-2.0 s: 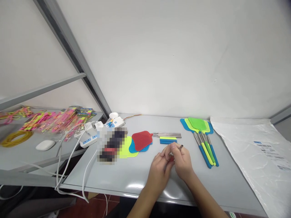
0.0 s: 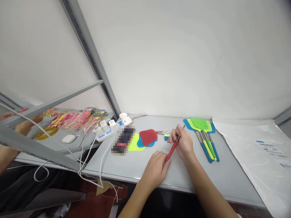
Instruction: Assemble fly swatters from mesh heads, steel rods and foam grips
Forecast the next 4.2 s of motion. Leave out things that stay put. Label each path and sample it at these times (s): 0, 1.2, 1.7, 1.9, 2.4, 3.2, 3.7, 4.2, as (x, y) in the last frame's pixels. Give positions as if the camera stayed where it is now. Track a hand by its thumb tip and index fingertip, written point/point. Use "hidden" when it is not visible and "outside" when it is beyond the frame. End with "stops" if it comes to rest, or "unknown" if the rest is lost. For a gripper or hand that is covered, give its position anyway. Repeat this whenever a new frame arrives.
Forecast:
red mesh swatter head: (148, 137) (162, 119) (180, 121) (180, 121) (180, 121) (183, 122) (182, 122) (188, 121)
telescopic steel rod: (181, 133) (150, 141) (172, 143) (173, 144) (171, 144) (174, 145) (175, 147) (174, 147)
red foam grip: (172, 150) (151, 167) hidden hidden hidden hidden hidden hidden
left hand: (170, 160)/(171, 163) (149, 146)/(154, 154) (171, 149)/(172, 158) (172, 150)/(172, 159) (171, 149)/(171, 158) (173, 150)/(173, 160) (171, 151)/(173, 163) (172, 156)/(172, 164)
right hand: (179, 125)/(178, 138) (172, 115)/(167, 117) (195, 117)/(188, 119) (195, 116)/(188, 117) (193, 117)/(187, 120) (180, 127)/(180, 129) (180, 127)/(179, 127) (185, 126)/(183, 126)

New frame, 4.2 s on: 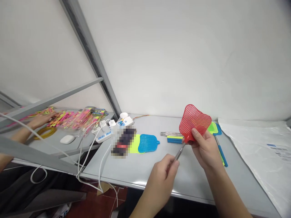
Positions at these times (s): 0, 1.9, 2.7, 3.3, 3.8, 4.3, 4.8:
red mesh swatter head: (194, 123) (143, 121) (172, 123) (168, 126) (147, 119) (140, 120) (129, 114)
telescopic steel rod: (180, 152) (162, 142) (198, 142) (182, 145) (171, 145) (167, 144) (164, 140)
red foam grip: hidden (170, 150) (206, 150) (210, 182) (203, 174) (198, 168) (193, 163)
left hand: (177, 161)/(177, 171) (163, 145)/(168, 140) (188, 132)/(195, 135) (177, 138)/(185, 141) (159, 131)/(163, 132) (171, 142)/(176, 149) (156, 132)/(163, 135)
right hand: (192, 128)/(190, 128) (167, 149)/(162, 148) (204, 150)/(205, 158) (179, 146)/(181, 154) (184, 159)/(192, 173) (183, 159)/(192, 171) (192, 165)/(199, 176)

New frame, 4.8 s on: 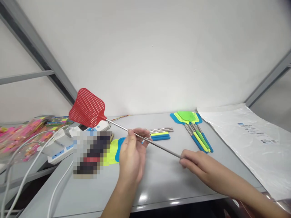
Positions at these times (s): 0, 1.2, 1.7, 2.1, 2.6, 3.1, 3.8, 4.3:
red mesh swatter head: (87, 108) (73, 87) (64, 68) (45, 72) (80, 65) (79, 68) (66, 42) (71, 72)
telescopic steel rod: (144, 138) (137, 119) (141, 117) (131, 114) (127, 110) (128, 110) (124, 103) (135, 115)
red foam grip: (183, 159) hidden hidden hidden (197, 143) (203, 145) (194, 152) (198, 151)
left hand: (132, 130)/(141, 132) (151, 120)/(159, 127) (132, 103)/(136, 110) (132, 104)/(142, 108) (155, 117)/(163, 123) (150, 113)/(158, 118) (179, 132)/(192, 136) (157, 118)/(150, 131)
right hand: (182, 162)/(191, 173) (177, 142)/(180, 149) (189, 146)/(193, 155) (190, 138)/(192, 146) (195, 143)/(197, 151) (204, 146)/(201, 151) (194, 152)/(194, 161) (197, 153)/(195, 156)

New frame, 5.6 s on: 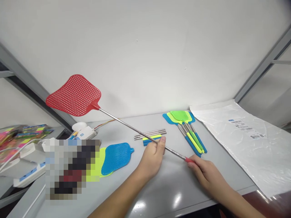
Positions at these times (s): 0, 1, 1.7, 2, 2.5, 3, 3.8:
red mesh swatter head: (74, 96) (113, 119) (146, 128) (155, 121) (184, 109) stops
telescopic steel rod: (143, 134) (157, 143) (171, 148) (179, 142) (193, 121) (191, 122) (191, 123)
red foam grip: (190, 161) (185, 159) (181, 153) (195, 143) (203, 113) (200, 112) (197, 117)
left hand: (165, 139)/(161, 155) (107, 122)/(123, 118) (151, 133)/(161, 134) (158, 137)/(167, 139) (164, 140)/(167, 148) (157, 140)/(162, 146) (152, 136)/(157, 143)
right hand: (189, 163)/(190, 170) (188, 162)/(189, 171) (182, 157)/(186, 170) (191, 155)/(186, 157) (198, 127)/(198, 133) (196, 129)/(195, 130) (199, 130)/(197, 134)

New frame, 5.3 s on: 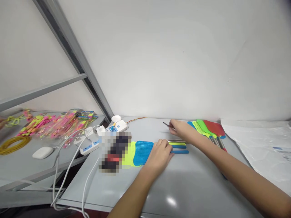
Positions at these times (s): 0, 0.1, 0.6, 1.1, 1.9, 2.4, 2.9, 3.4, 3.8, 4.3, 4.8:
telescopic steel rod: (171, 127) (179, 122) (223, 148) (215, 150) (196, 148) (211, 149) hidden hidden hidden hidden (129, 176)
blue foam grip: hidden hidden (190, 164) (188, 162) (194, 158) (199, 155) (189, 165) (189, 168) (189, 168) (188, 168) (134, 195)
left hand: (173, 154)/(172, 151) (176, 153)/(175, 151) (198, 172)/(192, 167) (200, 173)/(190, 165) (194, 162)/(196, 158) (207, 153)/(202, 159) (199, 165)/(191, 171) (200, 169)/(197, 175) (201, 170)/(199, 175) (199, 168)/(197, 175) (143, 183)/(140, 191)
right hand: (171, 128)/(171, 128) (177, 124)/(177, 123) (221, 131)/(220, 141) (219, 134)/(215, 148) (190, 143)/(194, 156) (218, 127)/(214, 132) (198, 137)/(199, 155) (195, 147)/(197, 164) (194, 148)/(196, 165) (190, 154)/(191, 163) (146, 170)/(144, 152)

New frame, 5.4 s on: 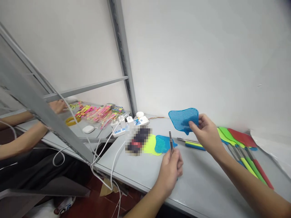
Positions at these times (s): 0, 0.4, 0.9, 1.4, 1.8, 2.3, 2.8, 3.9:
telescopic steel rod: (171, 140) (198, 153) (200, 154) (200, 153) (202, 153) (198, 150) (201, 147) (228, 144)
blue foam grip: (173, 153) hidden hidden hidden hidden hidden hidden (214, 190)
blue mesh swatter head: (184, 119) (214, 121) (212, 126) (214, 125) (213, 125) (222, 123) (212, 120) (248, 103)
left hand: (178, 149)/(178, 158) (203, 161)/(205, 171) (206, 163)/(206, 173) (204, 162)/(204, 173) (206, 159)/(205, 172) (201, 158)/(199, 165) (201, 153)/(206, 167) (215, 170)/(220, 188)
right hand: (190, 121)/(189, 120) (224, 124)/(222, 123) (221, 128)/(219, 126) (224, 128)/(220, 125) (221, 128)/(218, 125) (228, 129)/(230, 121) (204, 139)/(194, 142) (236, 124)/(227, 130)

